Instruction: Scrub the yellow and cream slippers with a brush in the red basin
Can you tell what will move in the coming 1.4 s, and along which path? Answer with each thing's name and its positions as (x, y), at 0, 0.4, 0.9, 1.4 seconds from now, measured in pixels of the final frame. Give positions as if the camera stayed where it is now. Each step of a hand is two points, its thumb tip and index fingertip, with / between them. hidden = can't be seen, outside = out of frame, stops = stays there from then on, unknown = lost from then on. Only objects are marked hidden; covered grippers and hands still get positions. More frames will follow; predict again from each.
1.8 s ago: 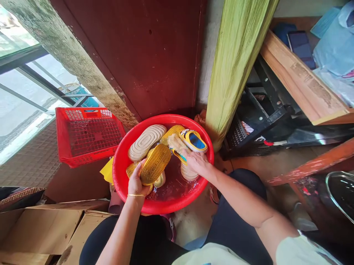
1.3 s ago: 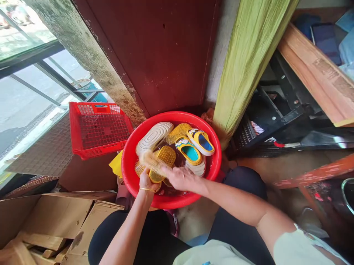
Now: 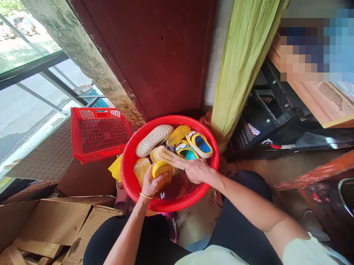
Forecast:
scrub brush with pale blue handle: (170, 158) (168, 158) (180, 179) (175, 175)
yellow slipper with green cartoon figure: (162, 172) (164, 167) (151, 163) (158, 161)
left hand: (168, 173)/(162, 163) (171, 172)/(167, 163) (139, 154)/(149, 151) (151, 153)/(163, 153)
right hand: (187, 169)/(176, 161) (189, 170)/(178, 161) (185, 189)/(173, 179) (181, 184)/(171, 172)

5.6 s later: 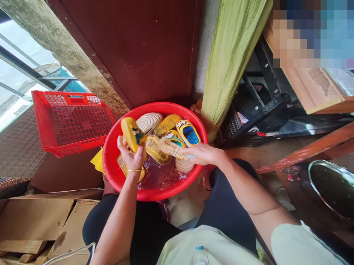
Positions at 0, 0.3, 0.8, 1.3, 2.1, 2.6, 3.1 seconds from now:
scrub brush with pale blue handle: (170, 149) (173, 137) (157, 137) (169, 131) (160, 122) (159, 138) (168, 125)
yellow slipper with green cartoon figure: hidden (133, 132) (146, 141) (154, 139) (148, 142) (134, 139) (139, 142)
right hand: (191, 160)/(179, 153) (190, 149)/(179, 139) (170, 150)/(164, 140) (174, 144)/(169, 134) (169, 142)/(164, 128) (167, 157)/(160, 144) (164, 157)/(167, 130)

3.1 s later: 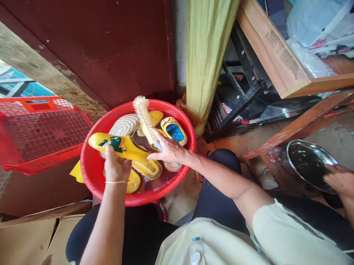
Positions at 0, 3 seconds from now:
scrub brush with pale blue handle: (147, 124) (145, 130)
yellow slipper with green cartoon figure: (119, 146) (165, 127)
small yellow slipper: (148, 168) (138, 155)
left hand: (108, 145)/(122, 140) (146, 160)/(141, 155)
right hand: (148, 159)/(147, 129) (154, 148)/(149, 134)

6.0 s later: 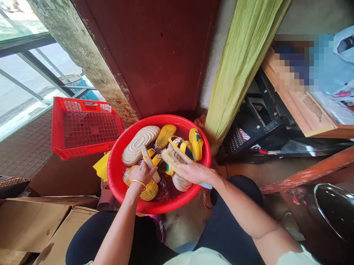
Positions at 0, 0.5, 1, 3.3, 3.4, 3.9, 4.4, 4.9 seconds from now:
scrub brush with pale blue handle: (176, 164) (170, 188) hidden (163, 163) (165, 159) (167, 152) (165, 150) (163, 178)
small yellow slipper: (151, 162) (149, 158) (141, 174) stops
yellow clog with teal insole: (168, 169) (168, 169) (168, 169) hidden (160, 170) (162, 169) (155, 170) (148, 160)
left hand: (159, 169)/(149, 162) (158, 167)/(157, 156) (136, 168)/(131, 164) unknown
right hand: (183, 173)/(178, 169) (180, 194)/(167, 188) unknown

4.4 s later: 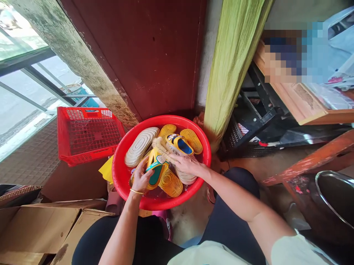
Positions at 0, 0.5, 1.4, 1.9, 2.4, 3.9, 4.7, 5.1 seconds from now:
scrub brush with pale blue handle: (165, 149) (165, 176) (166, 169) (174, 170) (170, 165) (191, 148) (170, 155) (175, 145)
yellow clog with teal insole: (157, 169) (150, 161) (152, 159) (160, 167) (159, 170) (152, 170) stops
cream clog: (185, 169) (185, 169) (185, 169) (185, 169) (185, 169) (184, 165) (177, 162) (176, 163)
left hand: (155, 169)/(149, 158) (149, 161)/(143, 156) (152, 161)/(144, 156) (158, 165)/(156, 161) (155, 166)/(157, 165) (176, 165)/(172, 158) (173, 167)/(175, 162) (171, 169)/(174, 162)
right hand: (176, 162)/(169, 155) (177, 182)/(168, 175) (174, 181)/(171, 179) (183, 177)/(179, 178) (180, 177)/(174, 173) (184, 156)/(186, 145) (174, 169)/(172, 152) (178, 158)/(175, 141)

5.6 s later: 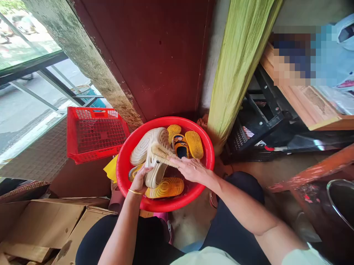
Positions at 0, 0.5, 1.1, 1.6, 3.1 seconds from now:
scrub brush with pale blue handle: (165, 155) (183, 142) (170, 179) (179, 169) (152, 172)
cream clog: (157, 159) (164, 161) (156, 156) (167, 158) (148, 149)
left hand: (153, 168)/(155, 160) (158, 170)/(159, 162) (146, 162)/(151, 160) (165, 169)/(166, 163) (140, 153)/(146, 147)
right hand: (181, 167)/(171, 156) (189, 156)/(184, 145) (185, 190)/(170, 178) (170, 161)/(167, 160) (173, 180)/(160, 174)

